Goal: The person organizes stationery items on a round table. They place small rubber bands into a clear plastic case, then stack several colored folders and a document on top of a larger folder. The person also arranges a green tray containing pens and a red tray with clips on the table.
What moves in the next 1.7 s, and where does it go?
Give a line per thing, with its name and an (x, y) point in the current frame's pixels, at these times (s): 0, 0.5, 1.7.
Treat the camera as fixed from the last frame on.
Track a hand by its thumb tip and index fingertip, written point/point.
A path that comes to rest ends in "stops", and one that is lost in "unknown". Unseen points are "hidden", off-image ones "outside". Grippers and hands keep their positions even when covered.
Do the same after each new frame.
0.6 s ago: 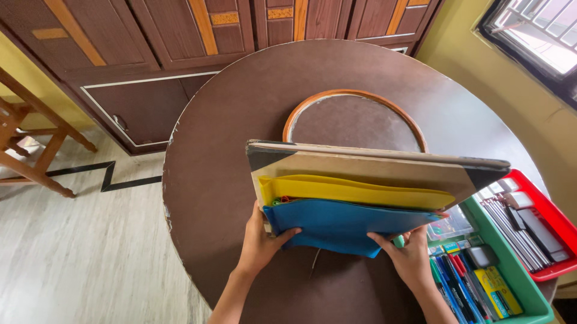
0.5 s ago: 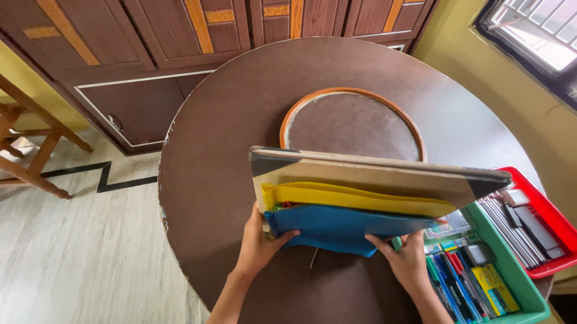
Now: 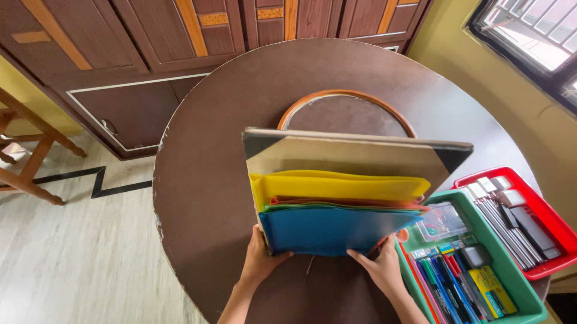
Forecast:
stack of colored folders: (338, 203) (327, 186) (320, 198)
left hand: (294, 251)/(269, 226) (290, 242)/(271, 230) (287, 236)/(272, 223)
right hand: (351, 250)/(379, 227) (349, 250)/(371, 235) (348, 250)/(365, 242)

